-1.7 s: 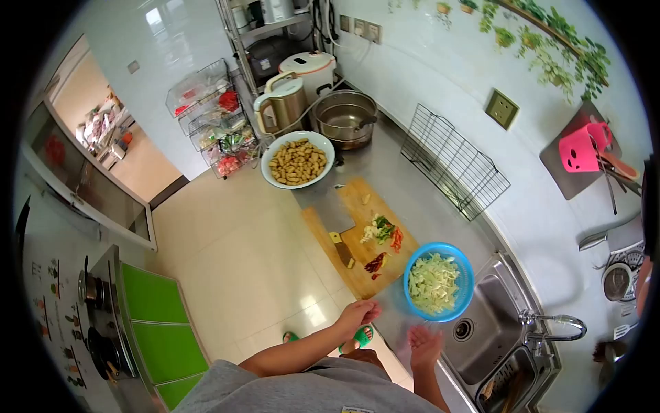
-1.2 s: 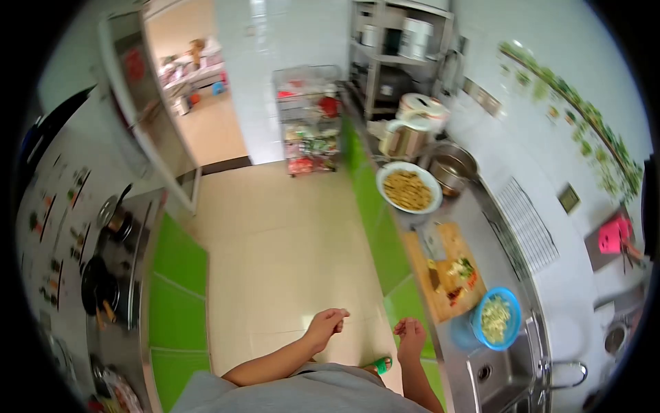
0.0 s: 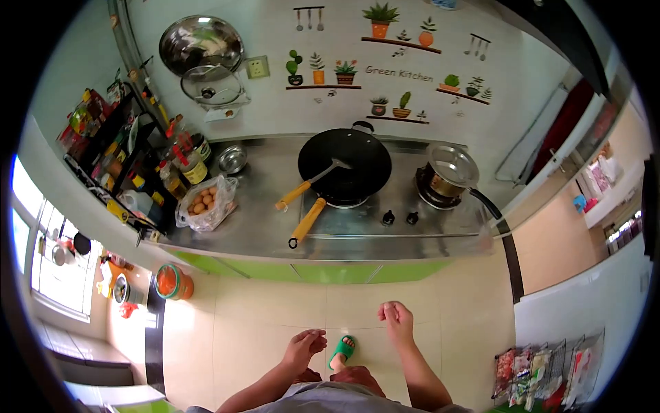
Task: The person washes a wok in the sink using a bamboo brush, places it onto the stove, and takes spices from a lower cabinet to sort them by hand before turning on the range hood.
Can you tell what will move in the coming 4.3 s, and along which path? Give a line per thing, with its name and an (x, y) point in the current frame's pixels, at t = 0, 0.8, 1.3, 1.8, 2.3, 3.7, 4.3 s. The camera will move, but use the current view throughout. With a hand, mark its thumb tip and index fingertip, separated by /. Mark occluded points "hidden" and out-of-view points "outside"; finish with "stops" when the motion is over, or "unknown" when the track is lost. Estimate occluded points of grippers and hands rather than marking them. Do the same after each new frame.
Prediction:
black wok with wooden handle: (344, 166) (344, 166) (347, 165) (297, 218) (172, 371) hidden hidden
metal spatula with wooden handle: (312, 181) (312, 181) (312, 181) (312, 181) (217, 370) hidden outside
left hand: (313, 333)/(321, 334) (261, 321)/(266, 316) (280, 276)/(287, 272) (309, 296)/(309, 293) outside/(238, 407) unknown
right hand: (385, 306)/(381, 311) (305, 233)/(301, 235) (342, 231)/(351, 239) (360, 302)/(360, 299) outside/(246, 412) unknown

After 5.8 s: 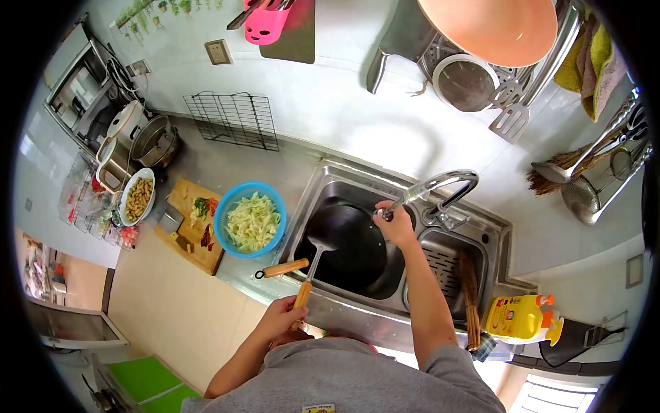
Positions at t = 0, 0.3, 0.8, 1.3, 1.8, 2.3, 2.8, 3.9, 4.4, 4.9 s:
metal spatula with wooden handle: (310, 276) (324, 274) (333, 274) (331, 276) (332, 275) (336, 278) (343, 278) stops
left hand: (307, 311)/(309, 307) (318, 309)/(319, 306) (325, 311)/(327, 304) (324, 313)/(326, 307) (326, 309)/(327, 306) (329, 311)/(330, 308) (334, 313)/(334, 311) (334, 309)/(333, 313) (333, 306)/(333, 310) (334, 307)/(337, 306)
right hand: (378, 215)/(382, 207) (383, 231)/(386, 216) (469, 214)/(473, 218) (451, 226)/(459, 226) (464, 218)/(458, 228) (465, 216)/(460, 223) (468, 217)/(467, 220) (464, 227)/(474, 221) (462, 227)/(473, 222) (452, 217)/(464, 220)

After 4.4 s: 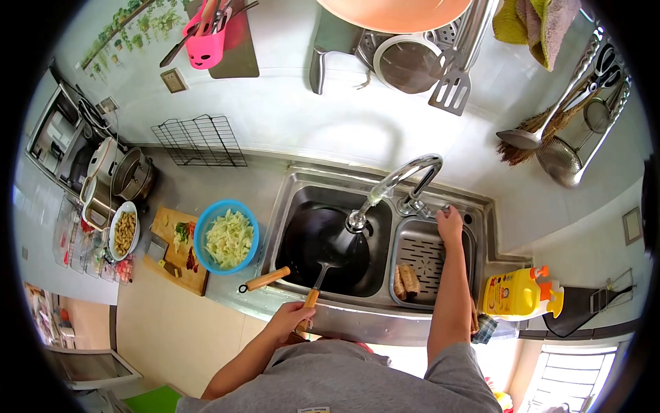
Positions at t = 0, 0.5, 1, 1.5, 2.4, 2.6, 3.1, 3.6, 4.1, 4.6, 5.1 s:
metal spatula with wooden handle: (317, 285) (319, 284) (325, 285) (319, 271) (302, 269) (301, 268) (300, 271) (304, 270) (302, 279) (291, 280) (283, 277)
bamboo wok brush: (473, 313) (473, 313) (473, 313) (467, 280) (334, 277) (349, 270) (333, 270) (352, 262) (329, 280) (339, 283) (319, 265)
left hand: (314, 310)/(315, 314) (314, 310)/(319, 310) (321, 298)/(325, 302) (307, 278)/(315, 285) (292, 276)/(292, 271) (290, 275)/(289, 270) (290, 277)/(289, 273) (284, 291)/(292, 275) (288, 297)/(285, 280) (272, 300)/(273, 284) (261, 305)/(261, 288)
right hand: (438, 211)/(450, 205) (425, 204)/(440, 204) (461, 283)/(470, 280) (464, 317)/(475, 306) (363, 293)/(364, 283) (372, 283)/(373, 274) (359, 288)/(359, 281) (368, 282)/(372, 272) (377, 301)/(378, 286) (381, 290)/(383, 277) (372, 286)/(377, 277)

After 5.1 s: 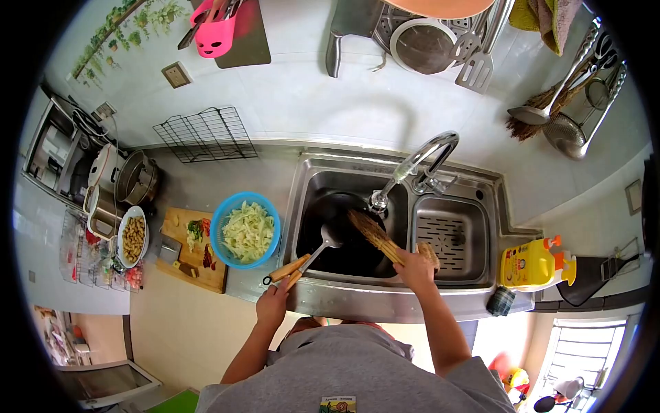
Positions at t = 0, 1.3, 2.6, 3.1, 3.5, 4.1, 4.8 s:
metal spatula with wooden handle: (306, 264) (294, 274) (295, 242) (293, 241) stops
bamboo wok brush: (379, 240) (371, 242) (361, 263) (357, 257) (349, 242) (372, 252) (348, 239)
left hand: (287, 296)/(285, 278) (275, 313)/(270, 308) (271, 281)/(265, 275) (271, 281)/(266, 275) (271, 282)/(264, 276) (271, 286)/(265, 281) (272, 287)/(266, 283)
right hand: (398, 265)/(401, 256) (388, 268)/(391, 254) (383, 275)/(385, 272) (380, 276)/(380, 274) (365, 265)/(368, 258) (384, 272)/(388, 264) (357, 259)/(363, 250)

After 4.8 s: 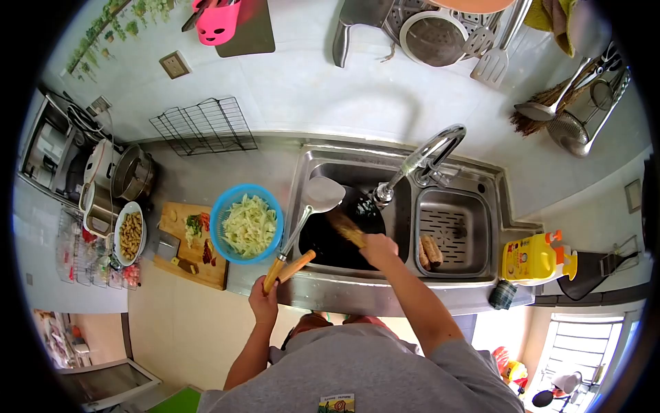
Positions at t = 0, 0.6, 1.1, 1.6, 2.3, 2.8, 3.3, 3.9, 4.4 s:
black wok with wooden handle: (342, 228) (343, 228) (342, 227) (343, 226) (343, 226) (348, 230) stops
metal spatula with wooden handle: (293, 237) (294, 237) (292, 235) (289, 235) (291, 236) (304, 233) (307, 217) (309, 215) (303, 221)
bamboo wok brush: (352, 232) (386, 254) (379, 247) (358, 220) (343, 249) (352, 247) (356, 237) (396, 231) (380, 229)
left hand: (276, 283)/(269, 278) (276, 283)/(270, 278) (276, 283)/(269, 279) (275, 283)/(268, 279) (275, 283)/(269, 279) (280, 283)/(274, 277) (284, 274)/(278, 267) stops
right hand: (361, 252)/(367, 244) (410, 261)/(408, 250) (400, 264)/(397, 255) (369, 242)/(373, 230) (353, 265)/(355, 253) (368, 264)/(370, 250) (369, 258)/(372, 242) (396, 252)/(403, 235) (385, 255)/(392, 239)

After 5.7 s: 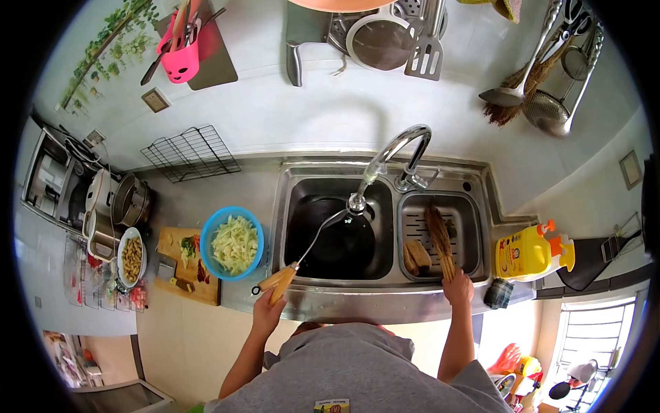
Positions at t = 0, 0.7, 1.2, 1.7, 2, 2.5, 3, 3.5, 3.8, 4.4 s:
metal spatula with wooden handle: (307, 251) (323, 256) (323, 257) (328, 254) (327, 253) (335, 248) (316, 255) (283, 253) (281, 252) (277, 252)
left hand: (286, 298)/(281, 290) (309, 280)/(320, 286) (311, 277)/(319, 283) (317, 270)/(326, 278) (318, 267)/(327, 274) (325, 281)/(317, 271) (298, 296)/(293, 282) (280, 307)/(268, 295) stops
right hand: (447, 278)/(457, 273) (430, 175)/(435, 174) (436, 177)/(437, 178) (435, 181)/(438, 181) (437, 178)/(438, 179) (439, 176)/(448, 175) (438, 174)/(440, 179) (430, 186)/(438, 184) (437, 174)/(438, 183) (432, 171)/(439, 178)

